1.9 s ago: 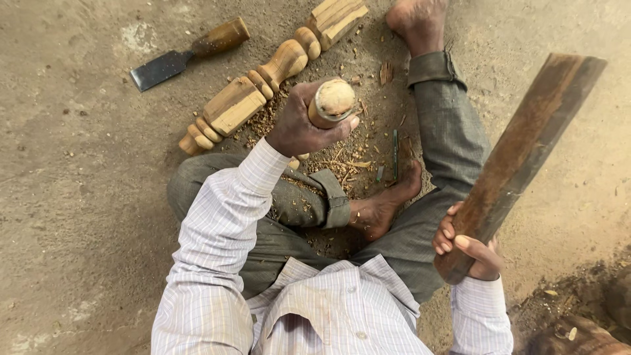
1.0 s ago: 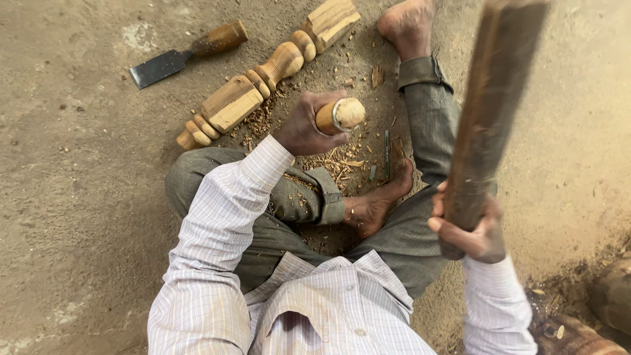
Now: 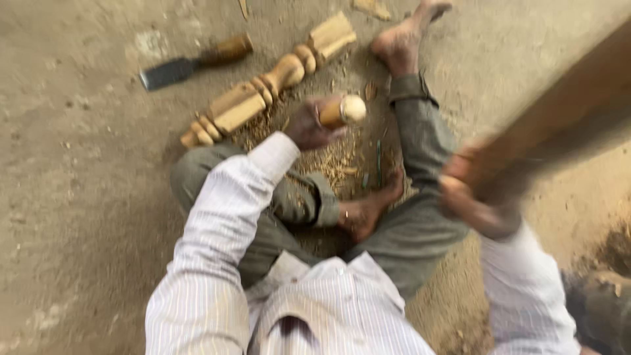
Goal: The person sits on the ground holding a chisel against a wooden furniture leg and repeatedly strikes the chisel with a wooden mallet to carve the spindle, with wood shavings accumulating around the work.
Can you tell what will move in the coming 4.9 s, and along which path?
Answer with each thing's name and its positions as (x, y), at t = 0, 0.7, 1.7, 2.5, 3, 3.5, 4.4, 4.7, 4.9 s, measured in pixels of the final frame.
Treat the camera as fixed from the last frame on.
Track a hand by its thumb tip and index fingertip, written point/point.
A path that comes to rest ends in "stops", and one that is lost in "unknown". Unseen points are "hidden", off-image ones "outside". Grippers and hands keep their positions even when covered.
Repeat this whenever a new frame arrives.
dark wooden mallet bar: (557, 118) (429, 174) (425, 178) (426, 182) (424, 184) (422, 186) (420, 184) (417, 184) (416, 182)
narrow chisel with metal-ringed wooden handle: (330, 115) (280, 171) (358, 89) (371, 50) (374, 53) (381, 35) (362, 68) (360, 39) (278, 53)
left hand: (352, 130)/(353, 101) (309, 170)/(297, 172) (373, 100)/(369, 85) (384, 59)/(381, 33) (389, 61)/(385, 30) (396, 50)/(382, 36) (371, 77)/(367, 57) (387, 56)/(373, 37) (308, 60)/(283, 35)
right hand: (436, 180)/(443, 170) (413, 225)/(426, 214) (408, 228)/(417, 213) (408, 234)/(416, 217) (408, 234)/(417, 216) (404, 233)/(415, 221) stops

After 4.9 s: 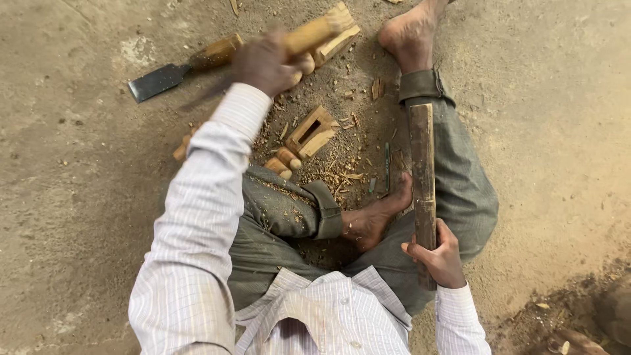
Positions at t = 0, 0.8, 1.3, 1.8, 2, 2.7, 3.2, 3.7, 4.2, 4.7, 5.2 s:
dark wooden mallet bar: (424, 192) (454, 209) (449, 212) (452, 213) (454, 212) (456, 211) (463, 213) (467, 213) stops
narrow chisel with metal-ringed wooden handle: (271, 57) (222, 85) stops
turned wooden furniture leg with mortise slot: (288, 160) (313, 175) (313, 178) (307, 174) (307, 175) (308, 169) (351, 162) (384, 172) (367, 155) (357, 151) (340, 152)
left hand: (306, 62)/(278, 36) (303, 164)/(290, 115) (288, 161)/(288, 141) (285, 161)/(283, 133) (286, 163)/(283, 135) (290, 171)/(281, 129) (318, 149)/(314, 92) (350, 131)/(359, 74) (347, 128)/(339, 79) (344, 136)/(351, 78) (334, 146)/(340, 101)
right hand: (405, 244)/(419, 234) (417, 258)/(429, 239) (411, 263)/(423, 243) (413, 264)/(423, 245) (412, 266)/(424, 245) (414, 266)/(424, 246) (419, 268)/(428, 246) (423, 267)/(428, 246) stops

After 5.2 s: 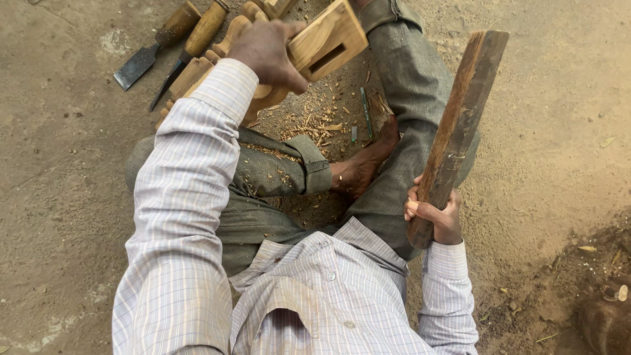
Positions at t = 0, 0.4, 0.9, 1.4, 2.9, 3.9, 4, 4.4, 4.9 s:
dark wooden mallet bar: (456, 136) (457, 138) (457, 138) (456, 134) (452, 139) (586, 167) (562, 167) (509, 74) (481, 139)
narrow chisel with metal-ringed wooden handle: (188, 55) (188, 55) (188, 55) (191, 46) (303, 65) (323, 83) (324, 82) (320, 70) (334, 70)
turned wooden furniture leg with mortise slot: (281, 79) (277, 108) (278, 112) (268, 106) stops
left hand: (297, 89)/(297, 43) (291, 120)/(286, 100) (288, 130)/(284, 105) (215, 52)/(207, 38) (333, 91)/(328, 74) (346, 106)/(345, 90) (348, 105)/(350, 88) (349, 93)/(349, 76) (361, 92)/(357, 76)
right hand: (414, 203)/(419, 180) (413, 204)/(418, 182) (418, 203)/(422, 180) (423, 190)/(426, 171) (416, 202)/(423, 181) (502, 182)/(548, 142) (542, 166)/(625, 112) (440, 192)/(458, 154) (426, 212)/(438, 188)

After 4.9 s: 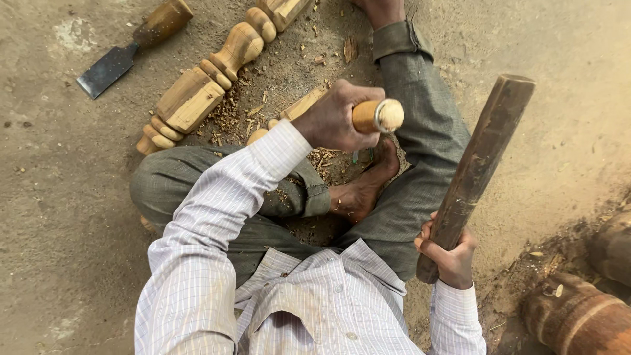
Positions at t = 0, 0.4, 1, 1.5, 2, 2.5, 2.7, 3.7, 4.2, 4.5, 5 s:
dark wooden mallet bar: (476, 176) (463, 169) (578, 244) (609, 239) (485, 154) (457, 180) (456, 180) hidden hidden (478, 143) (464, 177)
narrow chisel with metal-ringed wooden handle: (363, 117) (359, 123) (370, 118) (375, 109) (358, 116) (365, 107) (369, 110) (372, 111) (373, 105) (366, 112) (363, 100)
left hand: (382, 136)/(381, 120) (378, 147)/(378, 129) (386, 136)/(388, 123) (387, 132)/(390, 115) (378, 132)/(374, 113) (385, 126)/(384, 110) (386, 129)/(383, 111) (383, 127)/(385, 112) (382, 121)/(381, 106) (381, 137)/(381, 118) (385, 120)/(385, 103)
right hand: (422, 240)/(434, 217) (412, 239)/(423, 214) (517, 245)/(550, 215) (509, 225)/(546, 183) (435, 228)/(446, 201) (416, 238)/(429, 220) (417, 240)/(429, 220) (542, 222)/(586, 190) (482, 206)/(509, 167) (439, 231)/(457, 201) (423, 237)/(437, 220)

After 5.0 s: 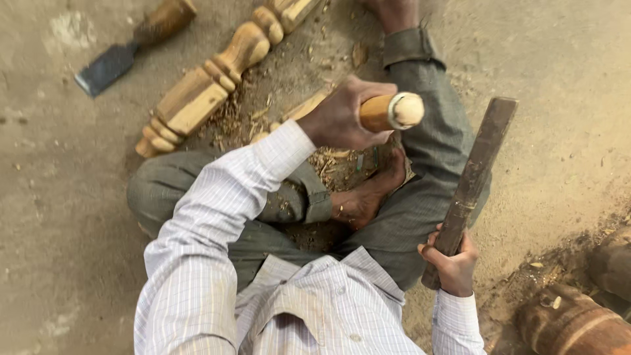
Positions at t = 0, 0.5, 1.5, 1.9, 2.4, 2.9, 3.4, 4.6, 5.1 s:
dark wooden mallet bar: (469, 189) (471, 190) (534, 183) (557, 206) (529, 177) (517, 171) (515, 168) (579, 225) (548, 140)
narrow chisel with metal-ringed wooden handle: (373, 113) (402, 104) (404, 94) (388, 116) (387, 107) (392, 102) (394, 98) (397, 94) (389, 103)
left hand: (393, 133)/(395, 117) (410, 122)/(418, 105) (409, 110)/(415, 92) (394, 132)/(397, 118) (409, 119)/(406, 101) (403, 118)/(400, 103) (405, 113)/(407, 99) (407, 110)/(410, 90) (402, 117)/(407, 103)
right hand: (424, 248)/(440, 231) (424, 249)/(439, 231) (472, 211)/(505, 164) (460, 266)/(474, 220) (435, 242)/(457, 217) (427, 242)/(447, 217) (428, 238)/(448, 212) (522, 229)/(554, 204) (467, 228)/(486, 205)

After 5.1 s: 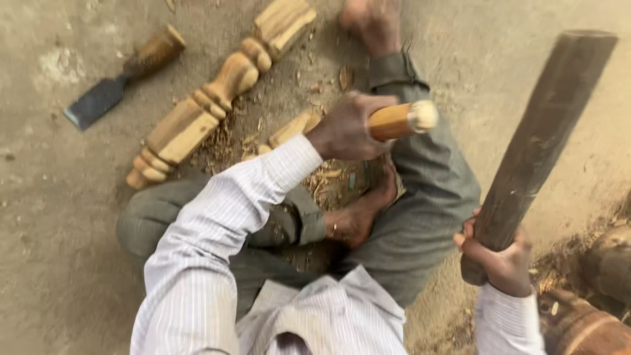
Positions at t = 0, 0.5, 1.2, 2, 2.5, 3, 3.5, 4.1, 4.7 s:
dark wooden mallet bar: (534, 153) (506, 164) (530, 149) (589, 239) (516, 160) (507, 162) outside (521, 213) (469, 184)
narrow chisel with metal-ringed wooden handle: (380, 124) (378, 126) (384, 117) (388, 108) (389, 120) (357, 128) (369, 125) (366, 119) (348, 128)
left hand: (393, 137)/(397, 124) (394, 139)/(388, 126) (396, 133)/(399, 110) (397, 121)/(404, 100) (410, 119)/(404, 98) (381, 146)/(380, 123) (389, 138)/(386, 121) (387, 131)/(384, 112) (371, 144)/(369, 119)
right hand: (464, 241)/(481, 217) (440, 241)/(455, 219) (447, 242)/(465, 217) (566, 208)/(579, 203) (451, 244)/(471, 220) (436, 251)/(457, 225) (565, 280)/(599, 227) (453, 234)/(470, 198) (427, 254)/(441, 233)

